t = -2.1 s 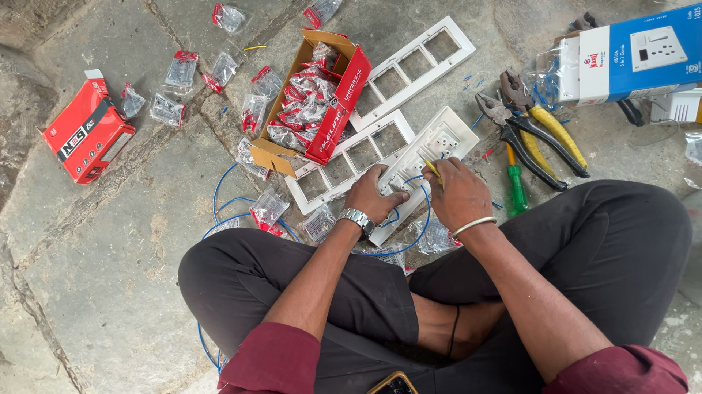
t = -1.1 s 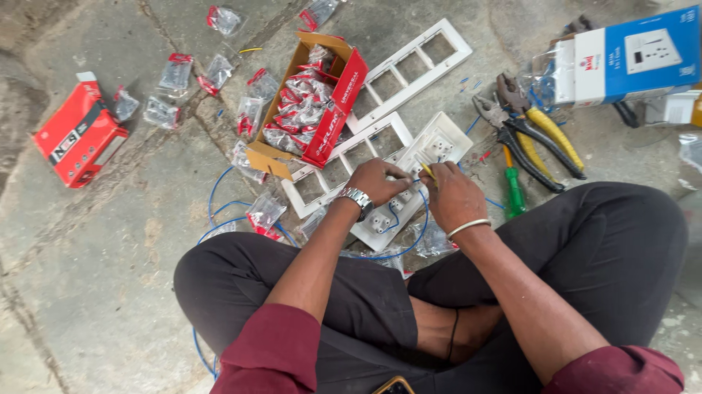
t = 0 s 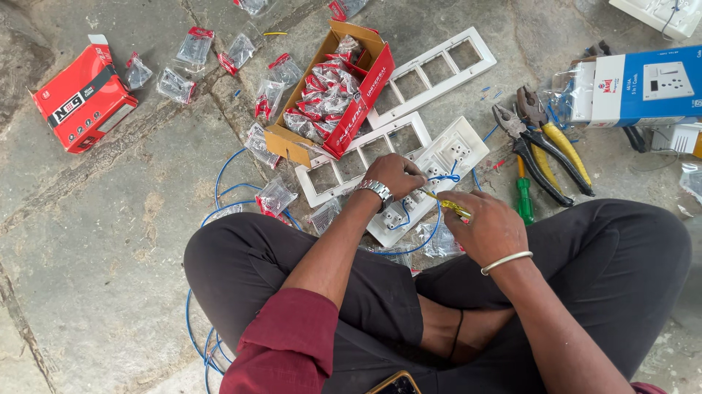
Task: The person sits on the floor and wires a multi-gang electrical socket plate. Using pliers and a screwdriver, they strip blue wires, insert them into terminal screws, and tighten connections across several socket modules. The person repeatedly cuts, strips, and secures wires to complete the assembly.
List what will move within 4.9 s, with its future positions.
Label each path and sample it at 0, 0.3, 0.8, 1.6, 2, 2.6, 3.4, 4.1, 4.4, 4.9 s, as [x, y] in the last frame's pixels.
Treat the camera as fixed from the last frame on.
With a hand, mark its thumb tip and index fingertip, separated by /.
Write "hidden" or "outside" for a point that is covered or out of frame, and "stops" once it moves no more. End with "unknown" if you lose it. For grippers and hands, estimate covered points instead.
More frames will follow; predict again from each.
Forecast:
white multi-gang socket plate: [428, 181] [430, 180] [430, 182] [434, 180] [433, 179] [436, 179] [436, 179] [436, 177] [439, 173] [447, 177]
small yellow screwdriver: [450, 206] [446, 205] [435, 207] [429, 203] [431, 201] [432, 203] [432, 204] [431, 202] [435, 198] [438, 215]
long blue wire: [432, 233] [432, 233] [420, 238] [421, 240] [421, 239] [421, 241] [422, 240] [421, 240] stops
left hand: [423, 182]/[419, 177] [422, 182]/[420, 178] [421, 183]/[421, 178] [422, 183]/[425, 178] [422, 185]/[426, 180] [423, 184]/[427, 179] [423, 186]/[428, 181] [424, 184]/[428, 179] [434, 167]/[418, 153] [434, 178]/[430, 165]
right hand: [446, 214]/[439, 195] [446, 215]/[438, 195] [427, 220]/[449, 198] [435, 205]/[446, 195] [434, 207]/[451, 209] [442, 209]/[451, 194] [443, 205]/[453, 195] [434, 211]/[448, 197] [448, 214]/[456, 207] [436, 222]/[438, 205]

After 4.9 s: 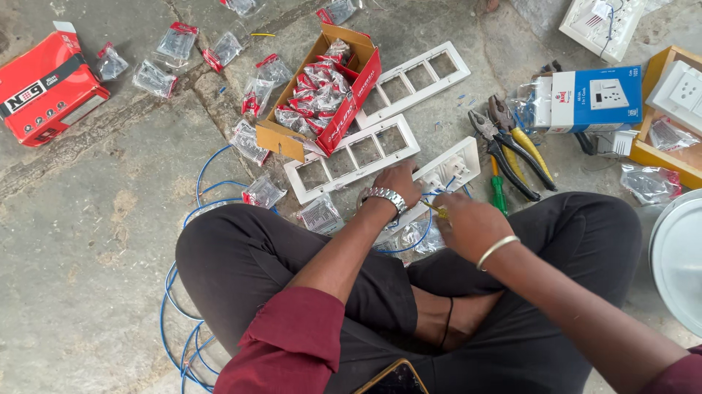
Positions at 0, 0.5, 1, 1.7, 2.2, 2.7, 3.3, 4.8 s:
white multi-gang socket plate: [432, 183] [433, 175] [429, 173] [419, 172] [414, 172] [421, 161] [417, 157] [439, 155]
small yellow screwdriver: [439, 211] [432, 201] [432, 185] [544, 176] [525, 177] [525, 170] [610, 154] outside
long blue wire: [423, 235] [423, 235] [423, 235] [423, 235] [423, 235] [430, 231] [443, 223] [444, 228]
left hand: [421, 183]/[416, 172] [419, 177]/[414, 174] [416, 175]/[412, 173] [407, 169]/[399, 160] [404, 168]/[394, 161] [408, 159]/[402, 155] [407, 153]/[399, 148] [424, 147]/[416, 137]
right hand: [437, 218]/[438, 202] [436, 210]/[440, 201] [432, 204]/[430, 200] [455, 183]/[469, 173] [431, 184]/[446, 189] [439, 173]/[438, 174] [439, 168]/[449, 150] [457, 177]/[467, 166]

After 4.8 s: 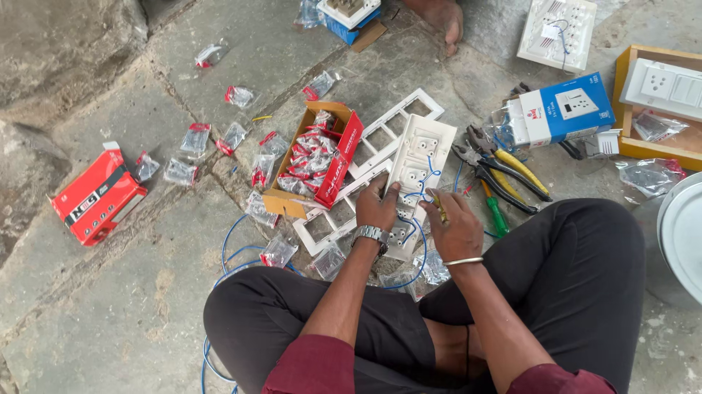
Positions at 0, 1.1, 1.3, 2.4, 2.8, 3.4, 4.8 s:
white multi-gang socket plate: [415, 186] [398, 200] [406, 202] stops
small yellow screwdriver: [440, 208] [453, 189] [458, 195] [416, 216] stops
black-handled pliers: [491, 170] [491, 170] [491, 170] [453, 194] [421, 211] [415, 201] [485, 156]
long blue wire: [423, 254] [413, 256] [418, 255] [221, 235] [214, 242] stops
left hand: [397, 183]/[390, 175] [389, 193]/[378, 184] [391, 191]/[378, 181] [379, 180]/[381, 182] [387, 186]/[386, 185] [411, 212]/[385, 198] [392, 177]/[397, 180]
right hand: [424, 205]/[432, 193] [446, 207]/[454, 203] [455, 218]/[464, 201] [451, 212]/[434, 204] [423, 235]/[405, 218] [426, 222]/[427, 205] [476, 185]/[502, 166]

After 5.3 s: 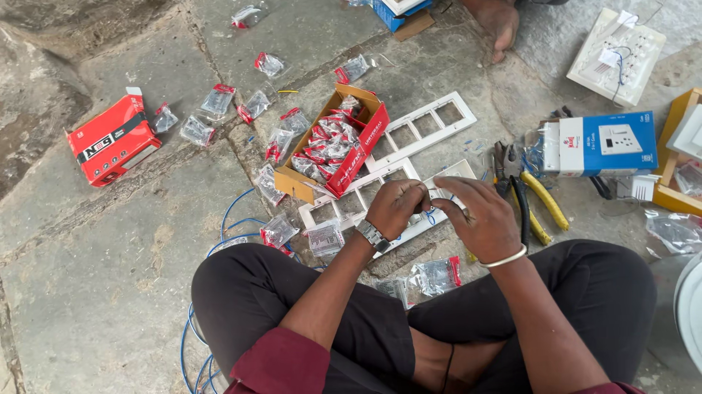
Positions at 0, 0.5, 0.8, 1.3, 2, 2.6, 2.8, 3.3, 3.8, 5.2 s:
small yellow screwdriver: [471, 255] [471, 255] [471, 255] [471, 255] [471, 255] [471, 255] [471, 255] [471, 255] [515, 232] [399, 228]
long blue wire: [234, 204] [237, 202] [237, 213] [239, 213] [243, 213] [246, 208] [255, 214] [274, 229] [361, 264] [247, 328]
left hand: [420, 186]/[423, 208] [428, 204]/[432, 199] [426, 205]/[427, 198] [431, 202]/[428, 197] [442, 204]/[434, 203] [432, 208]/[433, 213] [427, 224]/[421, 229] [426, 254]/[420, 260] [434, 257]/[423, 253] [421, 229]/[426, 234]
right hand: [437, 203]/[439, 181] [449, 200]/[448, 195] [443, 201]/[447, 195] [441, 207]/[441, 200] [445, 194]/[447, 186] [458, 196]/[451, 192] [441, 211]/[435, 205] [449, 232]/[436, 223] [501, 238]/[516, 228] [423, 223]/[431, 215]

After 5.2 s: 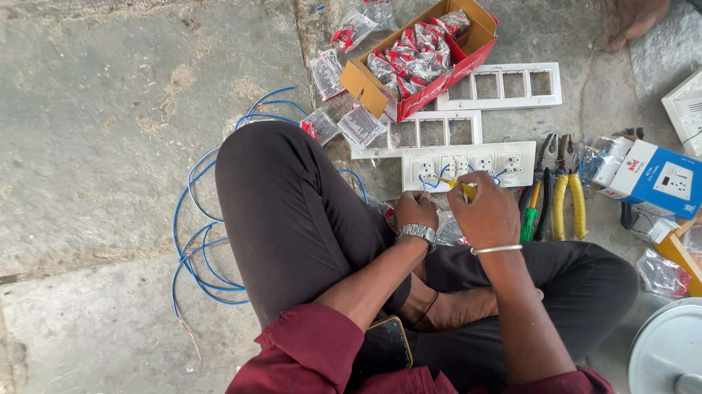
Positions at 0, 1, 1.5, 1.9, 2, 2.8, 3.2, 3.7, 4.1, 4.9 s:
long blue wire: [192, 202] [199, 203] [202, 207] stops
left hand: [426, 191]/[425, 197] [436, 189]/[436, 194] [438, 191]/[439, 194] [439, 190]/[439, 193] [440, 191]/[440, 193] [436, 186]/[437, 188] stops
right hand: [456, 189]/[464, 185] [455, 180]/[471, 192] [460, 180]/[470, 187] [453, 188]/[478, 171] [461, 181]/[471, 181] [463, 179]/[480, 166] [456, 188]/[473, 164] [464, 180]/[474, 185] [454, 186]/[461, 175] [460, 186]/[468, 180]

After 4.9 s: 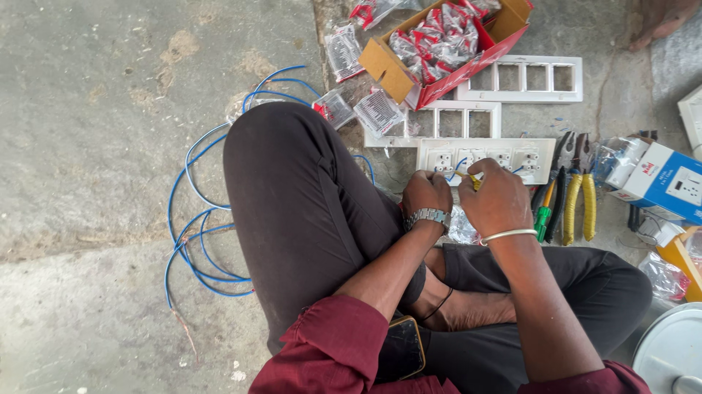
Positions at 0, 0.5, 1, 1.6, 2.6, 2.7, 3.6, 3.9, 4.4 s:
small yellow screwdriver: [472, 181] [469, 178] [467, 179] [473, 177] [505, 209] [500, 209] [462, 202] [442, 186] [475, 187]
long blue wire: [190, 186] [186, 183] [187, 188] [185, 185] [361, 163] [362, 162] [359, 161] [347, 163] [337, 165]
left hand: [440, 174]/[436, 179] [437, 175]/[434, 179] [440, 176]/[438, 183] [439, 176]/[437, 181] [467, 197]/[462, 204] [468, 197]/[463, 204] [435, 211]/[431, 206] [417, 206]/[407, 204] [413, 187]/[408, 188]
right hand: [465, 181]/[473, 174] [462, 180]/[470, 174] [460, 179]/[468, 175] [467, 179]/[479, 174] [488, 204]/[490, 196] [486, 205]/[488, 199] [448, 218]/[447, 221] [432, 203]/[447, 206] [452, 189]/[454, 178]

